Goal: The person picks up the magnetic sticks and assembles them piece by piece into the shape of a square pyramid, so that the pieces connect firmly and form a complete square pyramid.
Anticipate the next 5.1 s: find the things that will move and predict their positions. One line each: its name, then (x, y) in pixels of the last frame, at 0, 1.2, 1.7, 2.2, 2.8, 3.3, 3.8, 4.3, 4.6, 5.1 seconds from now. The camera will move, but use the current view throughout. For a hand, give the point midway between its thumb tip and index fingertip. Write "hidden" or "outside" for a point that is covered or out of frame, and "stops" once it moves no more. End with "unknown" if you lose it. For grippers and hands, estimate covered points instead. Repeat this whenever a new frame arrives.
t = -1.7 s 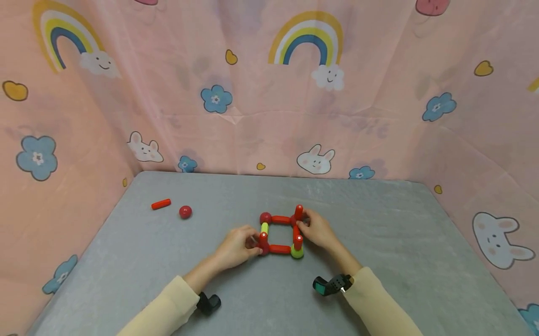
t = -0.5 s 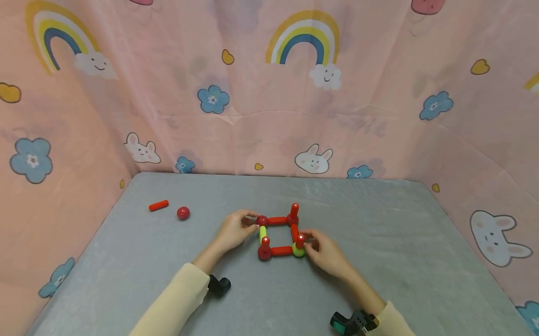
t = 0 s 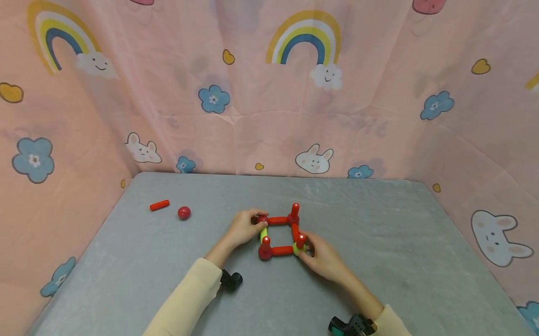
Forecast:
red magnetic stick: (159, 205) (159, 205) (159, 205) (159, 205) (160, 205) (160, 205) (160, 209) (158, 208) (163, 198) (186, 192)
left hand: (276, 218) (268, 233) (256, 223) (216, 192) (177, 192) (173, 203) (170, 208) (169, 207) (175, 197) (200, 193)

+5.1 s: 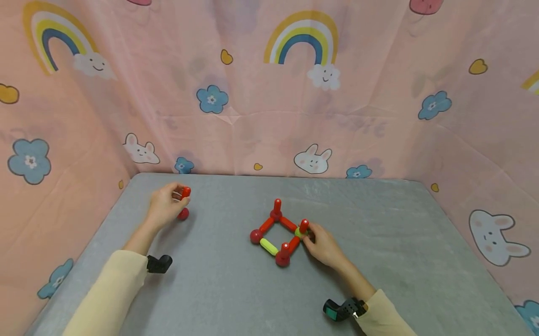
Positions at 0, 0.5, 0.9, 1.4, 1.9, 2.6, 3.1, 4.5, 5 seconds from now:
red magnetic stick: (184, 193) (212, 202) (235, 211) (254, 222) (255, 227) (256, 230) (261, 236) (264, 239) (266, 240)
left hand: (198, 194) (224, 203) (245, 212) (264, 223) (266, 227) (267, 233) (271, 238) stops
right hand: (309, 233) (309, 232) (309, 233) (309, 232) (308, 232) (309, 231) (308, 221) (311, 238) (307, 241)

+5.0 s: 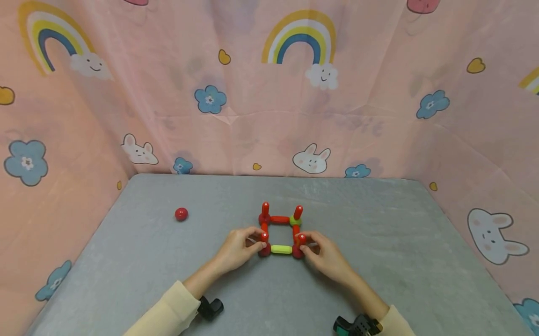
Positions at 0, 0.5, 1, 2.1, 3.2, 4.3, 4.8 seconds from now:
left hand: (274, 241) (278, 237) (282, 233) (268, 213) (277, 210) (282, 218) (282, 219)
right hand: (306, 241) (302, 237) (298, 236) (308, 223) (303, 212) (297, 219) (297, 218)

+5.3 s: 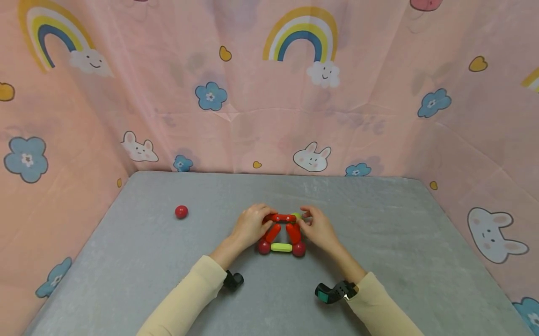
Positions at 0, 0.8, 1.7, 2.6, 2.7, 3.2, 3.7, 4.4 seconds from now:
red magnetic ball: (181, 212) (181, 212) hidden (181, 212) (181, 212) (184, 211) (207, 206) (249, 206)
left hand: (283, 217) (279, 217) (218, 196) (194, 209) (194, 209) (196, 209) (219, 204) (261, 206)

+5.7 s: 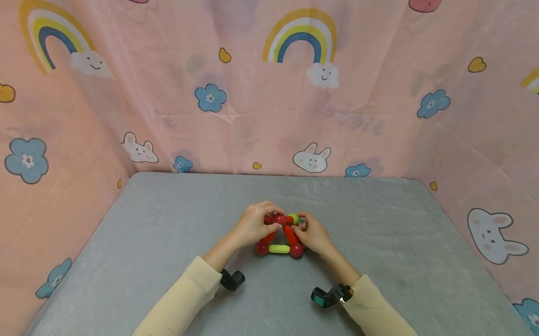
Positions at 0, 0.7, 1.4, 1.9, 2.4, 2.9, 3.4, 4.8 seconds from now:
right hand: (302, 221) (302, 222) (302, 221) (302, 221) (303, 217) (294, 230) (292, 231) (293, 219)

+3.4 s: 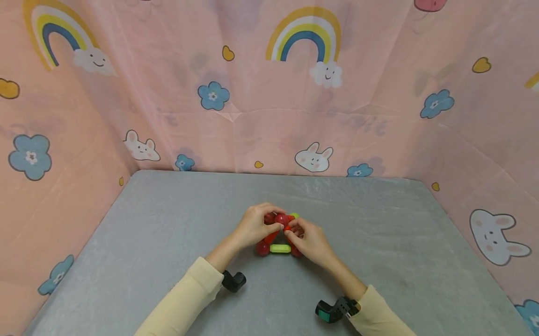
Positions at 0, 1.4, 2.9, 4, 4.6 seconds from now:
red and green magnetic frame: (280, 233) (281, 234) (281, 233) (280, 231) (281, 218)
red magnetic stick: (271, 237) (271, 237) (271, 237) (272, 231) (272, 218)
red magnetic ball: (281, 220) (282, 220) (281, 220) (281, 217) (281, 204)
left hand: (292, 219) (292, 219) (271, 228) (271, 236) (271, 222)
right hand: (294, 230) (296, 219) (304, 226) (305, 236) (304, 224)

